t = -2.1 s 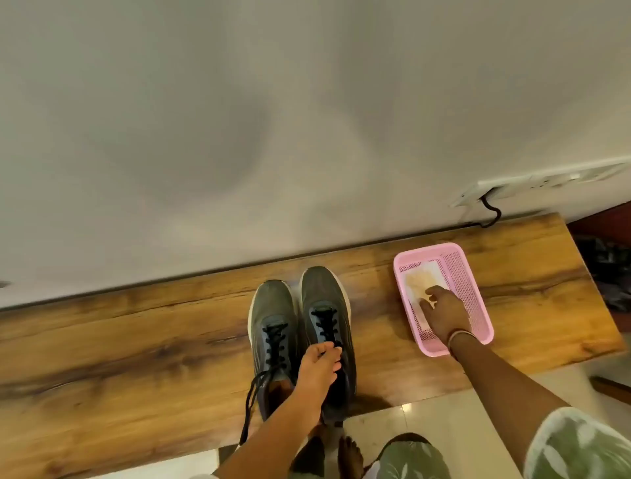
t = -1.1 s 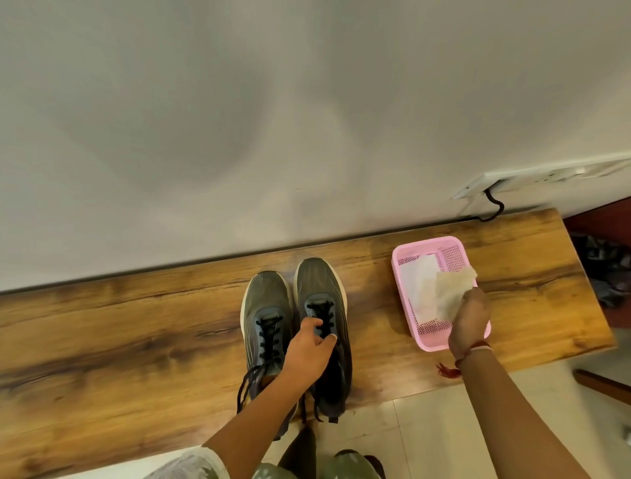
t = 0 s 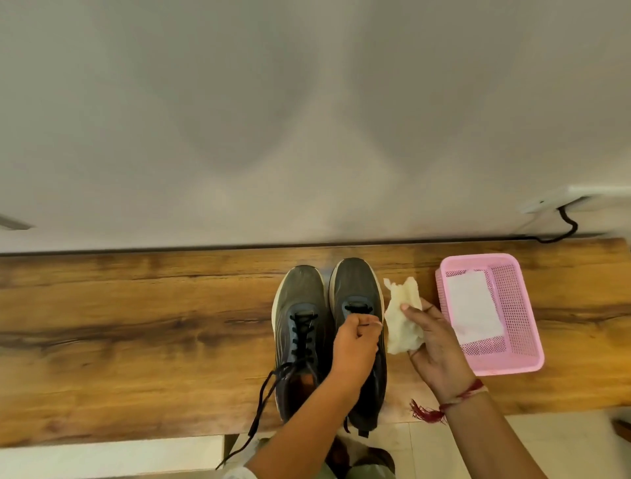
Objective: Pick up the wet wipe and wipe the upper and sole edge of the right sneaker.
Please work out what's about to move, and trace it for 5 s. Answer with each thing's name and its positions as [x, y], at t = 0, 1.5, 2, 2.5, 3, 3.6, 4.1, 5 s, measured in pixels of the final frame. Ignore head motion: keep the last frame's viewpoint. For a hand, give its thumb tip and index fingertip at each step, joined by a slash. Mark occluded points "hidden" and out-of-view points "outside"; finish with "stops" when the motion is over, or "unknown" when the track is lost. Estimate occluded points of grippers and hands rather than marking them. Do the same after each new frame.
white wet wipe: [402, 314] [399, 355] [391, 333] [375, 339] [368, 344] [356, 360] [374, 349] [381, 359]
gray and black sneaker: [358, 341] [358, 355] stops
left hand: [377, 324]/[379, 321] [364, 361]/[356, 335] [358, 352]/[349, 344] [347, 346]/[339, 343] [347, 346]/[341, 342] stops
right hand: [399, 307]/[402, 294] [395, 347]/[401, 341] [392, 338]/[387, 327] [381, 343]/[373, 335] [381, 360]/[367, 348] [373, 380]/[356, 370] [388, 369]/[372, 355] [388, 364]/[378, 349]

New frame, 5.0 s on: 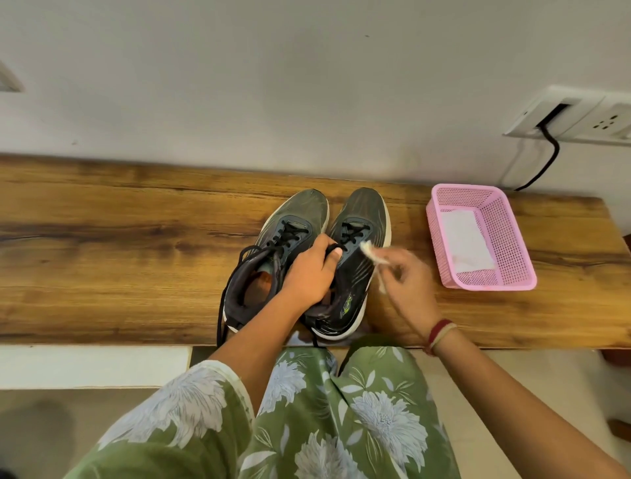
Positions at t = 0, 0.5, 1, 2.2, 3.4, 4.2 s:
white wet wipe: [373, 257] [354, 265] [363, 259] [356, 252] [351, 281] [366, 282]
right hand: [379, 264]/[370, 244] [363, 282]/[349, 265] [375, 268]/[362, 254] [367, 278]/[349, 260] [352, 295]/[342, 283] [373, 288]/[361, 274]

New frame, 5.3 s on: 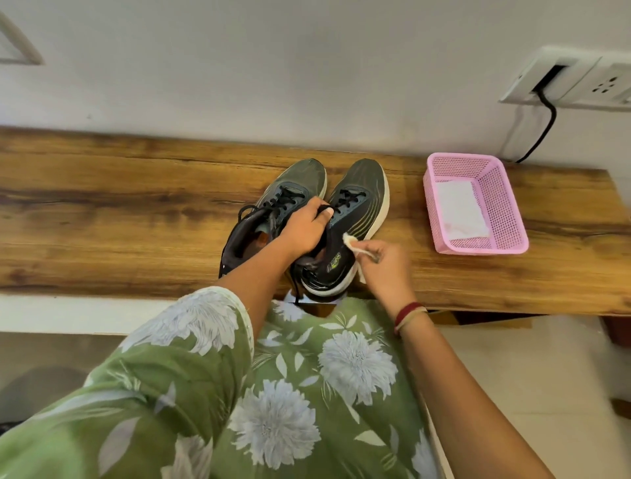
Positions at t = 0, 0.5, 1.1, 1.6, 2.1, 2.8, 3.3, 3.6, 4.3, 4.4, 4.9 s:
white wet wipe: [356, 247] [352, 258] [343, 249] [356, 239] [354, 238] [341, 233] [392, 224] [372, 206] [349, 221] [361, 211] [343, 231]
right hand: [360, 252]/[350, 238] [355, 261]/[348, 248] [351, 263]/[340, 254] [373, 252]/[360, 243] [373, 248]/[358, 240] [348, 250]/[336, 239] [393, 209]/[391, 196] [374, 217]/[368, 203] [361, 248]/[344, 229] [369, 237]/[355, 218] [359, 245]/[341, 229]

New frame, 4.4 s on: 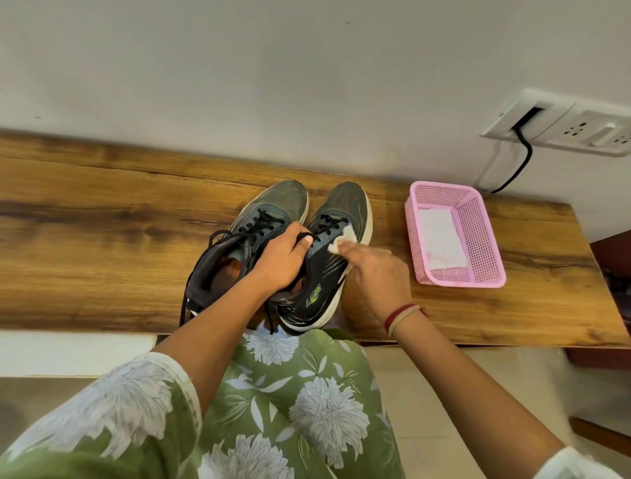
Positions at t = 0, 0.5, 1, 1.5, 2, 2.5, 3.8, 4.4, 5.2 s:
white wet wipe: [343, 240] [325, 263] [361, 239] [361, 245] [326, 259] [344, 246] [382, 266] [324, 292] [322, 293]
left hand: [309, 235]/[309, 236] [307, 235]/[309, 238] [319, 235]/[309, 239] [336, 249]/[317, 242] [325, 242]/[309, 233] [323, 241]/[307, 228] [318, 232]/[300, 231] stops
right hand: [351, 268]/[337, 248] [341, 279]/[322, 262] [363, 244]/[360, 234] [368, 278]/[354, 255] [341, 297]/[321, 275] [355, 283]/[336, 258] [387, 262]/[389, 240] [340, 314]/[317, 299] [342, 322]/[317, 305]

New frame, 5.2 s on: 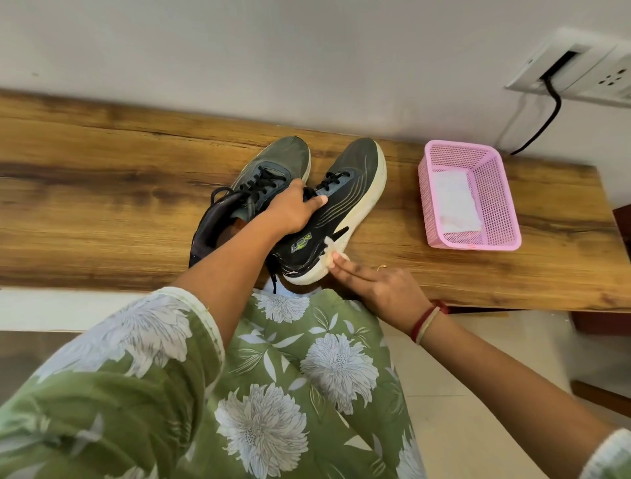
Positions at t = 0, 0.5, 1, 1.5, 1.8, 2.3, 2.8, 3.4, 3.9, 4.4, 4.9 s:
white wet wipe: [331, 253] [353, 246] [319, 278] [338, 241] [343, 248] [378, 226] [336, 266] [315, 279] [365, 215] [382, 193] [403, 194]
right hand: [352, 282]/[326, 264] [354, 251]/[348, 233] [335, 284]/[314, 274] [346, 264]/[338, 232] [359, 258]/[343, 239] [382, 226]/[380, 211] [341, 273]/[322, 256] [331, 284]/[314, 270] [358, 229]/[354, 208] [376, 211]/[373, 192] [406, 201]/[405, 179]

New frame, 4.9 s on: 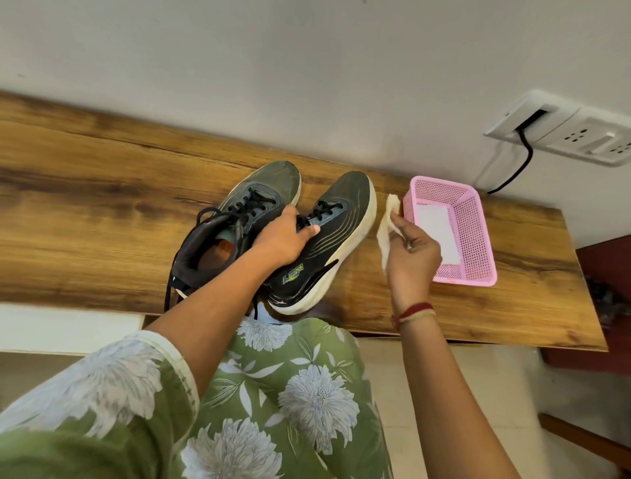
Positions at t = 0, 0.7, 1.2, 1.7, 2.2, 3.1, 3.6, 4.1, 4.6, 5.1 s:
white wet wipe: [388, 227] [380, 240] [348, 262] [341, 255] [362, 228] [364, 234] [391, 234] [339, 259] [371, 209] [367, 209]
right hand: [391, 234]/[391, 213] [385, 248]/[383, 227] [360, 265]/[350, 242] [341, 282]/[335, 255] [362, 252]/[356, 227] [359, 254]/[357, 231] [398, 237]/[398, 218] [342, 274]/[332, 252] [370, 228]/[367, 210] [375, 222]/[369, 205]

